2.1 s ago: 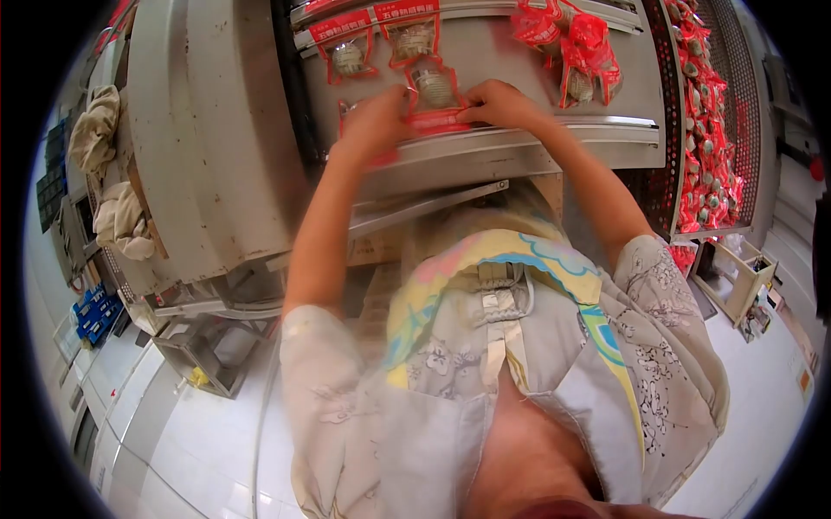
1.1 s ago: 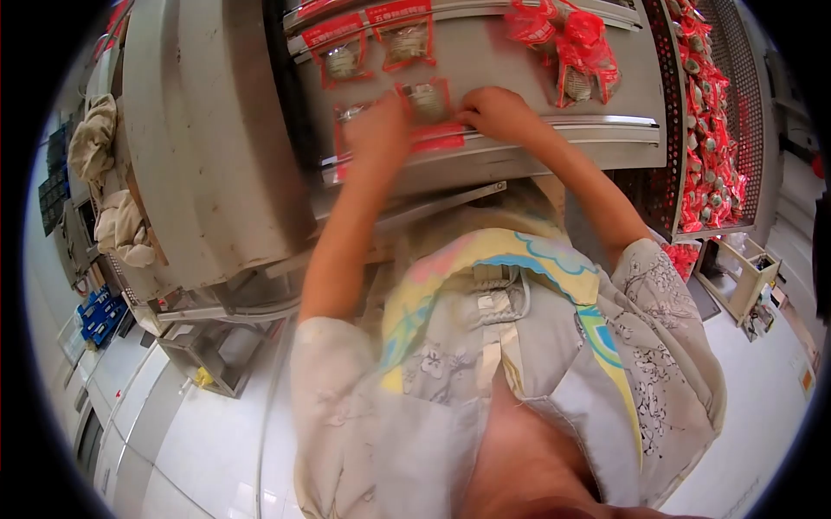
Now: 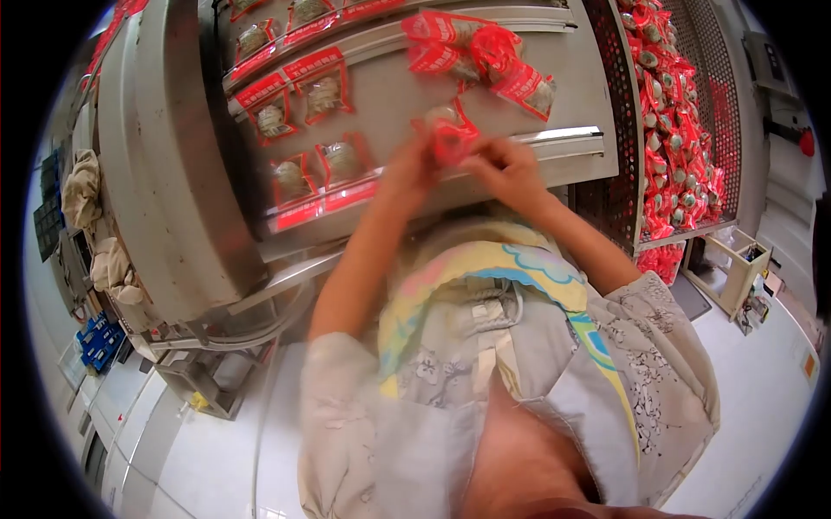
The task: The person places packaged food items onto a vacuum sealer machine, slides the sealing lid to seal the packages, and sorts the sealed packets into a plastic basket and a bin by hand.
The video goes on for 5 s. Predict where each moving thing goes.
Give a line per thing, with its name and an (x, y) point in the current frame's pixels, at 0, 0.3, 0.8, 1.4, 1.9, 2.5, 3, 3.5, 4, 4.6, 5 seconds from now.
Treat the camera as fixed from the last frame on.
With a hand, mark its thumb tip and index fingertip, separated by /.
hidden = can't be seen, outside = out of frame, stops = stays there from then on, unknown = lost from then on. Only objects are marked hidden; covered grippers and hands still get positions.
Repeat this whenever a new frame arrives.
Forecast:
red egg packet: (448, 130) (437, 134) (417, 136) (407, 130) (409, 139) (400, 141) stops
red egg packet: (526, 88) (526, 88) (526, 88) (526, 88) (519, 89) (503, 122) (503, 140) (475, 117) (462, 121) (467, 124) (471, 132)
left hand: (429, 121)/(443, 128) (427, 136)/(431, 140) (414, 140)/(415, 140) (384, 155)/(365, 120) (408, 174)/(404, 151) (486, 121)/(506, 148) (494, 145)/(498, 154) (469, 142)/(457, 127) (446, 142)/(432, 116) (484, 161)/(486, 149) (449, 99)/(433, 90)
right hand: (463, 152)/(472, 153) (461, 123)/(480, 144) (438, 126)/(443, 147) (438, 148)/(450, 144) (493, 93)/(516, 76) (520, 128)/(531, 126) (532, 135)/(527, 155) (510, 128)/(518, 131) (496, 137)/(506, 133) (499, 140)/(503, 135) (492, 58)/(507, 11)

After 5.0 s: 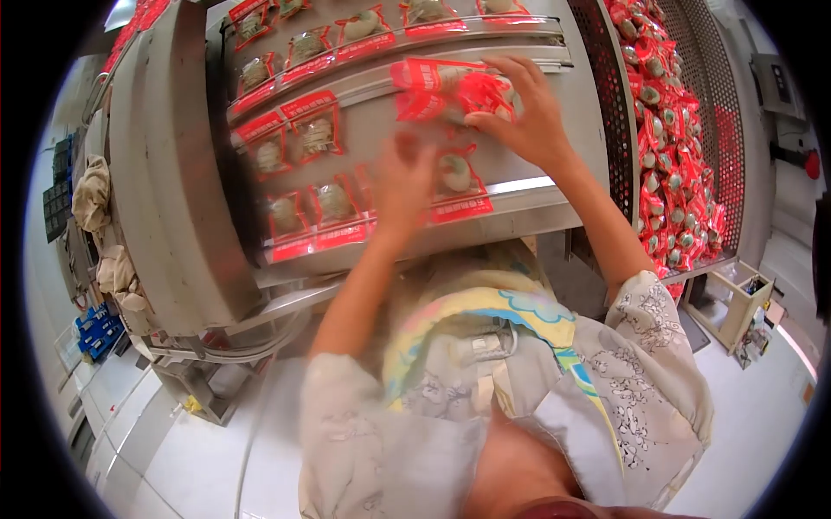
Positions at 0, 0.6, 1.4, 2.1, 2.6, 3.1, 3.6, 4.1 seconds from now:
red egg packet: (427, 106) (405, 94) (393, 122) (399, 125) (383, 104) (367, 102) (372, 109) (372, 109)
red egg packet: (432, 74) (432, 74) (432, 74) (432, 74) (432, 74) (432, 74) (465, 90) (446, 84)
left hand: (433, 149)/(419, 139) (386, 80)/(388, 83) (359, 117)/(366, 121) (357, 128)/(367, 127) (383, 132)/(356, 101) (374, 133)/(375, 109) (445, 121)/(423, 94) (422, 81)/(429, 85)
right hand: (471, 113)/(487, 61) (482, 106)/(484, 84) (402, 102)/(415, 104) (404, 106)/(419, 112) (411, 91)/(413, 99) (383, 67)/(392, 60) (484, 79)/(483, 76) (451, 72)/(450, 85)

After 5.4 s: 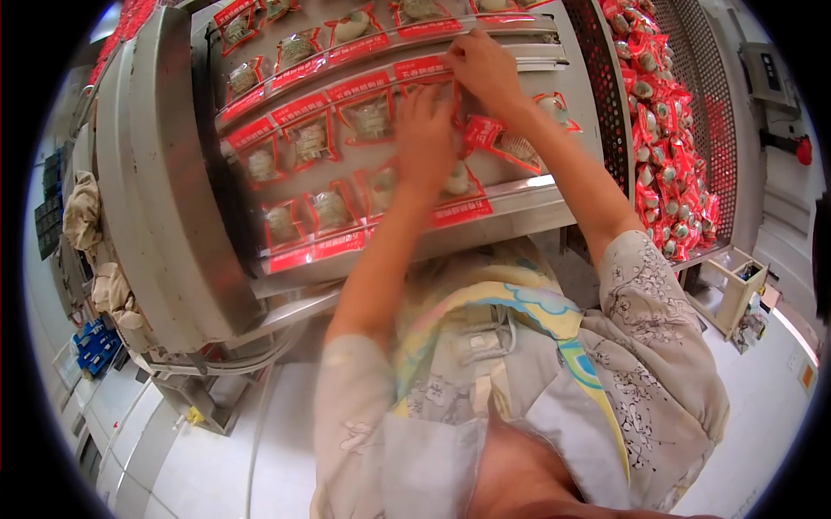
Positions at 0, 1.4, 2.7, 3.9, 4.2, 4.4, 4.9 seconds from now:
red egg packet: (506, 144) (509, 97) (500, 83) stops
red egg packet: (553, 113) hidden (573, 143) (521, 153) (522, 161) (524, 165) (527, 166)
left hand: (445, 118)/(449, 97) (477, 90)/(479, 93) (552, 149)/(536, 137) (505, 180)/(486, 152) (499, 173)/(482, 146) (505, 180)/(493, 155) (535, 216)/(550, 207)
right hand: (443, 55)/(456, 51) (528, 81)/(529, 84) (582, 164)/(584, 154) (545, 171)/(549, 164) (546, 171)/(549, 166) (544, 166)/(547, 164) (542, 132)/(544, 126)

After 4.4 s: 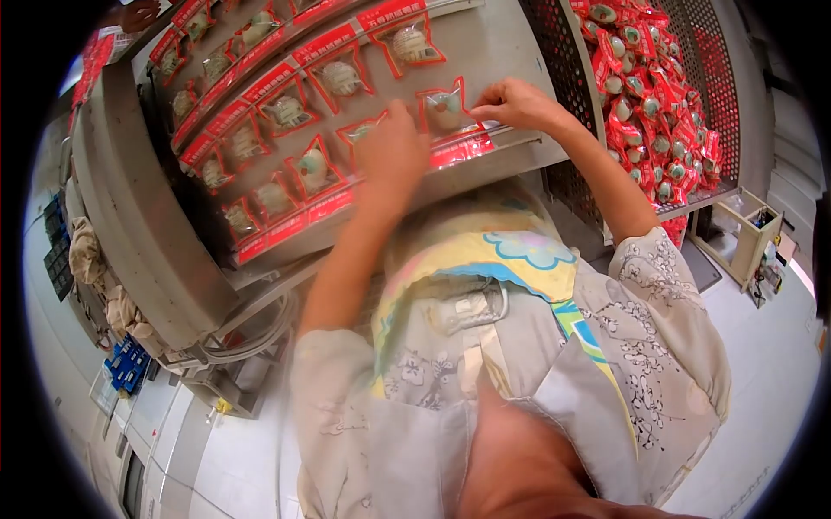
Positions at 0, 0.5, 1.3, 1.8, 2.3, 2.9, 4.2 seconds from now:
steel vacuum sealer lid: (132, 231) (132, 231) (132, 231) (132, 231) (139, 235) (130, 257) (297, 61)
left hand: (426, 137)/(407, 114) (463, 171)/(478, 158) (383, 271)/(379, 264) (318, 333)/(314, 329) (312, 346)/(311, 346) (293, 385)/(284, 384) (333, 307)/(332, 314)
right hand: (472, 113)/(481, 109) (460, 77)/(467, 69) (400, 203)/(392, 188) (271, 314)/(254, 308) (207, 362)/(194, 353) (202, 371)/(195, 363) (444, 300)/(458, 272)

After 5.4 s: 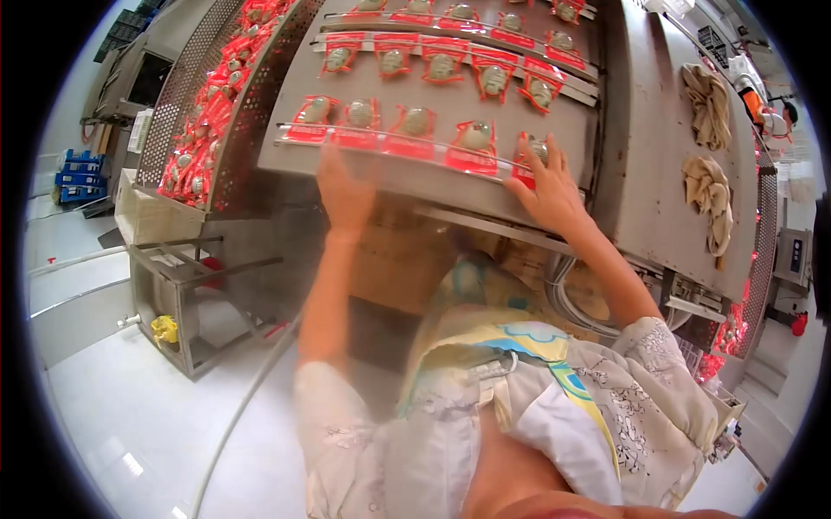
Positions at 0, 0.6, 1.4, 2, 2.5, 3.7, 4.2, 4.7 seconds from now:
bunch of red egg packets: (415, 130) (414, 131) (426, 127) (176, 140) (186, 139) hidden hidden hidden
bunch of red egg packets: (441, 62) (441, 62) (441, 62) (441, 62) (441, 62) (430, 71) (422, 77) (227, 120)
left hand: (378, 160)/(336, 138) (384, 98)/(370, 74) (387, 76)/(404, 84) (161, 138)/(164, 140) (181, 138)/(171, 143) (397, 71)/(391, 43) (374, 43)/(396, 56) (183, 125)/(197, 121)
right hand: (508, 184)/(525, 142) (452, 142)/(471, 110) (425, 106)/(442, 103) (165, 137)/(172, 121) (181, 151)/(172, 133) (439, 69)/(467, 51) (428, 61)/(436, 55) (205, 111)/(212, 101)

